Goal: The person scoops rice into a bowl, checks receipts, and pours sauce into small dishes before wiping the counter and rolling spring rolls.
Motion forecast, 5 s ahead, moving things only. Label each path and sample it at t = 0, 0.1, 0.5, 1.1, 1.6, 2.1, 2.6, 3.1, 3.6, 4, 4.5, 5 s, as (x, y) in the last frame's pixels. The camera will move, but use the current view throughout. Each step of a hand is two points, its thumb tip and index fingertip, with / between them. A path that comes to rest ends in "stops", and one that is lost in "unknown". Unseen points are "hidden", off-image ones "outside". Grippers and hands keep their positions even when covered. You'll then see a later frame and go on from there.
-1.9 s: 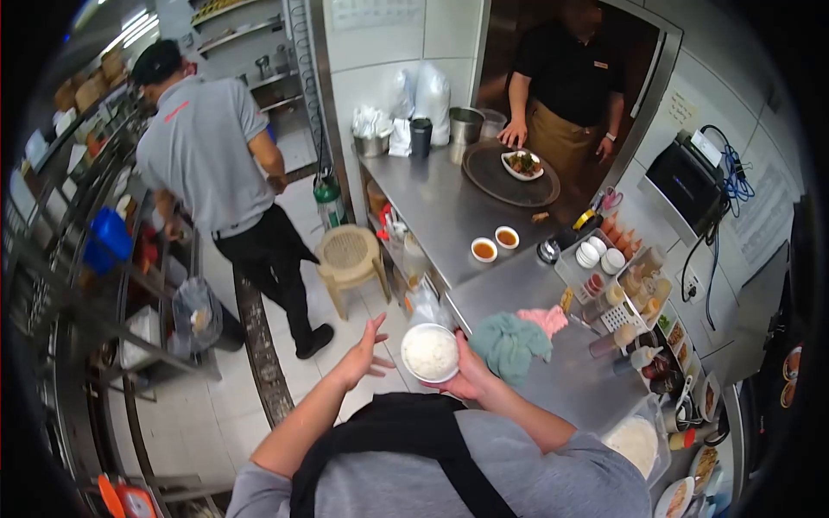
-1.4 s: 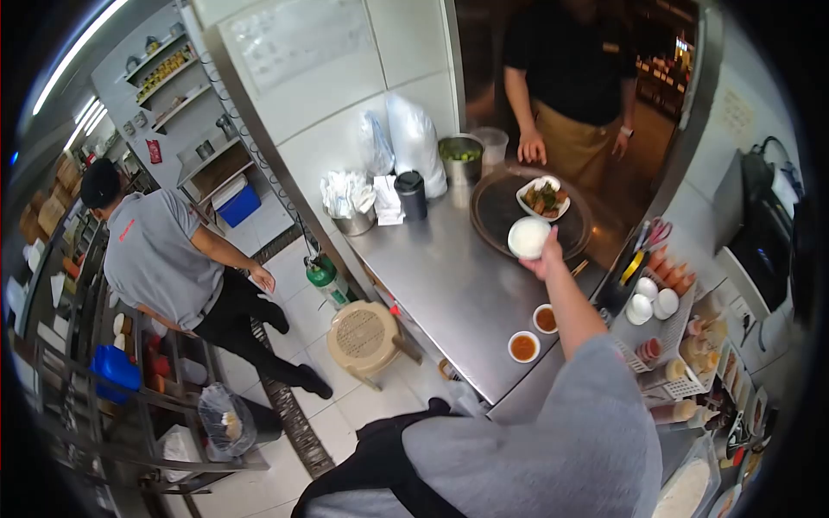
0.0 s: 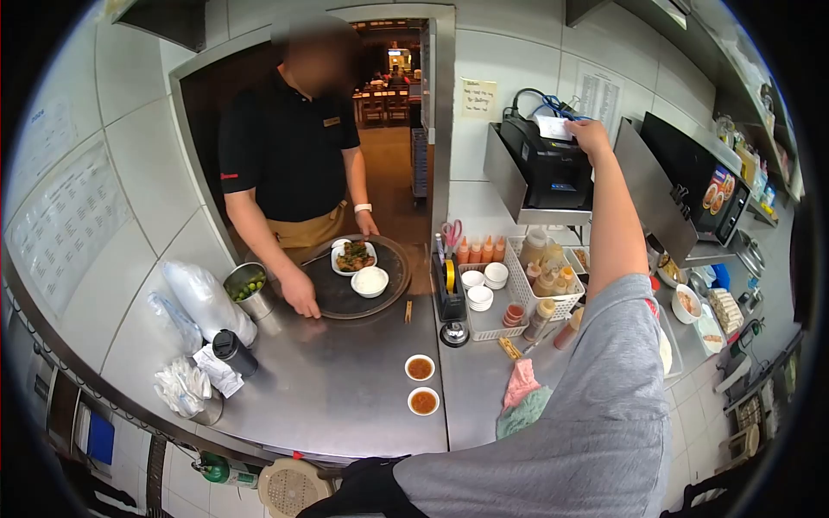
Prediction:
white printed receipt: hidden hidden (533, 118) (420, 270) (312, 293) (271, 327) (270, 332) (269, 324) (277, 291) (281, 286) (241, 269) (197, 304)
white printed receipt: hidden hidden hidden hidden (270, 285) (215, 300) (156, 270) (185, 278) (202, 317) (210, 335) (192, 344) (131, 360)

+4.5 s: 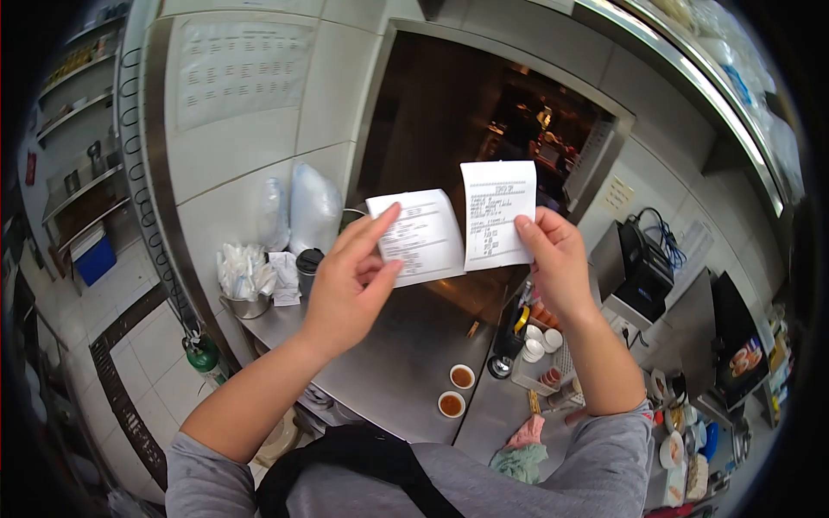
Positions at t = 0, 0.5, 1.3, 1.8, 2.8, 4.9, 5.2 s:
white printed receipt: (499, 215) (474, 214) (651, 39) hidden hidden hidden hidden
white printed receipt: (418, 237) (400, 209) (207, 299) hidden hidden hidden hidden
left hand: (395, 268)/(394, 206) (425, 245)/(397, 177) (220, 319)/(178, 283) unknown
right hand: (520, 217)/(508, 226) (498, 220)/(483, 225) (670, 34)/(674, 42) (394, 255)/(375, 227) unknown

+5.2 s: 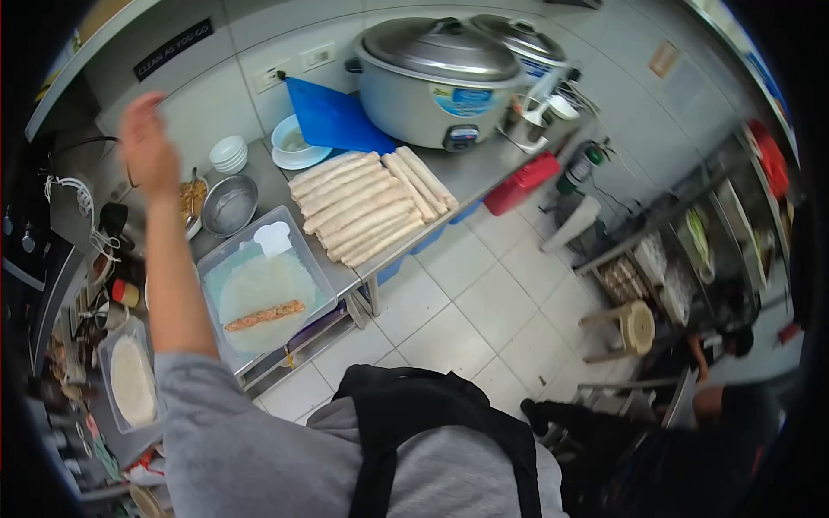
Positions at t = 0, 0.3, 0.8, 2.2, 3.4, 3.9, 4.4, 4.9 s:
small white ceramic bowl: (228, 152) (228, 152) (230, 152) (478, 177) (411, 35) (413, 34) (420, 34) (434, 46)
large steel rice cooker lid: (439, 48) (439, 48) (439, 48) (499, 39) (501, 29) stops
white plastic rice paddle: (535, 114) (535, 114) (535, 114) (535, 114) (554, 69) (419, 51) (443, 64) (479, 80)
left hand: (140, 116)/(151, 102) (237, 135)/(236, 138) (233, 162)/(225, 164) (469, 185)/(454, 183) (399, 25)/(392, 33) (399, 25)/(391, 32) (411, 22)/(404, 30) (430, 30)/(417, 38)
right hand: (501, 455)/(505, 452) (552, 393)/(552, 393) (584, 169)/(581, 167) (507, 12)/(499, 5) (560, 69)/(554, 66) (423, 51)/(428, 48) (447, 67)/(451, 63) (482, 78)/(482, 77)

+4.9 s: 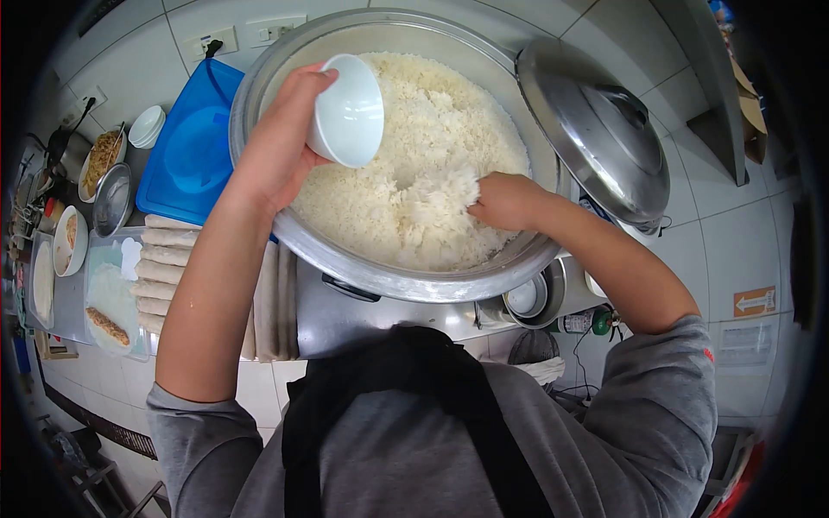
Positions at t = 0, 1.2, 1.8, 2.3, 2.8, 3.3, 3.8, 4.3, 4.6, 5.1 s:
small white ceramic bowl: (346, 111) (331, 89) (341, 91) (345, 100) (341, 98) (345, 98) (332, 75) (315, 76) (321, 73) (332, 76)
white plastic rice paddle: (466, 202) (417, 127) (429, 180) (412, 55) (377, 56) (402, 66) (416, 55) (438, 113) (423, 174) (472, 91)
left hand: (329, 68)/(336, 72) (285, 64)/(319, 55) (288, 67)/(329, 56) (304, 64)/(345, 69) (282, 63)/(336, 61) (285, 54)/(333, 57) (274, 44)/(329, 50) (247, 49)/(306, 54) (255, 46)/(315, 54) (262, 52)/(315, 51)
right hand: (471, 203)/(482, 197) (415, 134)/(439, 137) (435, 185)/(456, 185) (464, 95)/(460, 74) (468, 94)/(409, 33) (442, 97)/(414, 59) (413, 104)/(409, 65) (454, 124)/(470, 129) (438, 184)/(462, 192) (481, 115)/(494, 151)

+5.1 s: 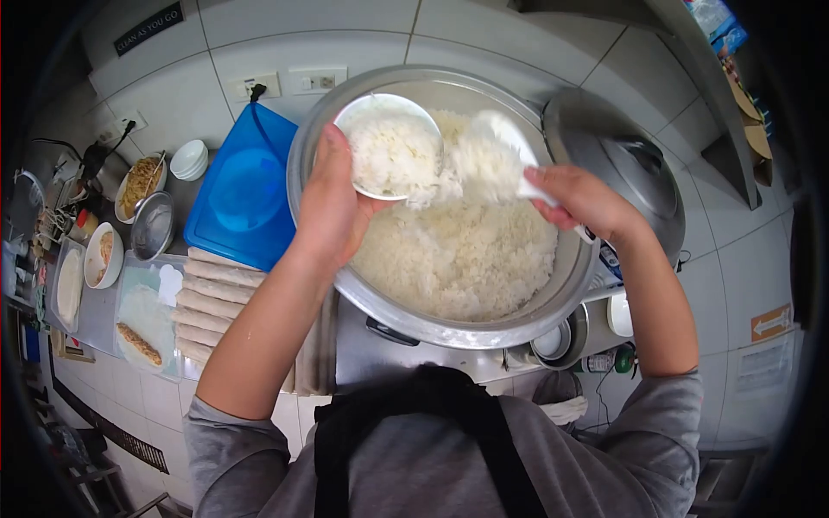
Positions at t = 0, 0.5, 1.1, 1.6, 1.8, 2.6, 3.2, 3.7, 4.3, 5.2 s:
small white ceramic bowl: (387, 148) (390, 148) (379, 145) (374, 148) (377, 141) (352, 139) (367, 150) (397, 166) (383, 155) (387, 160)
white plastic rice paddle: (506, 161) (470, 108) (457, 90) (414, 116) (444, 92) (403, 125) (440, 151) (418, 139) (461, 240) (421, 145)
left hand: (327, 122)/(369, 119) (321, 120)/(373, 111) (303, 119)/(374, 113) (307, 125)/(354, 111) (297, 123)/(351, 99) (288, 127)/(325, 99) (311, 125)/(358, 109) (328, 121)/(380, 116) (309, 120)/(375, 122) (324, 122)/(377, 126)
right hand: (515, 185)/(525, 215) (494, 146)/(474, 109) (479, 132)/(443, 104) (482, 145)/(440, 111) (477, 128)/(440, 94) (430, 174)/(413, 125) (500, 168)/(436, 122) (494, 138)/(435, 111) (475, 250)/(494, 261) (471, 192)/(458, 148)

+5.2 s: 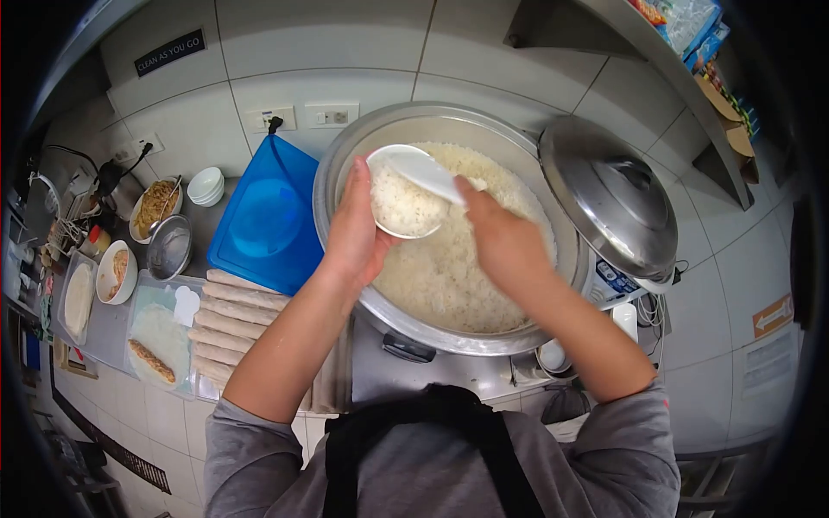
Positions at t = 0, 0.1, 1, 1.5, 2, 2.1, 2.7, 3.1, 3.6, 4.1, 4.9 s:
small white ceramic bowl: (405, 192) (411, 193) (403, 187) (440, 218) (459, 282) (439, 309) outside outside outside outside outside
large steel rice cooker lid: (609, 196) (609, 196) (609, 196) (609, 196) (609, 196) (609, 196) (606, 195) (497, 194) (447, 191) (479, 144) (479, 144)
white plastic rice paddle: (433, 177) (500, 152) (429, 164) (515, 201) (556, 340) (558, 351) (563, 343) (563, 343) (563, 343) hidden hidden
left hand: (353, 157)/(395, 161) (356, 156)/(398, 161) (337, 170)/(373, 144) (363, 227)/(396, 178) (399, 315)/(431, 242) (377, 357)/(407, 272) outside outside outside outside outside
right hand: (478, 217)/(466, 180) (502, 193)/(483, 156) (473, 189)/(460, 159) (545, 255)/(544, 203) (614, 351)/(613, 348) (582, 362)/(583, 357) (646, 167)/(637, 147) (563, 151)/(537, 128) (497, 151)/(471, 129) (313, 402)/(251, 371) outside

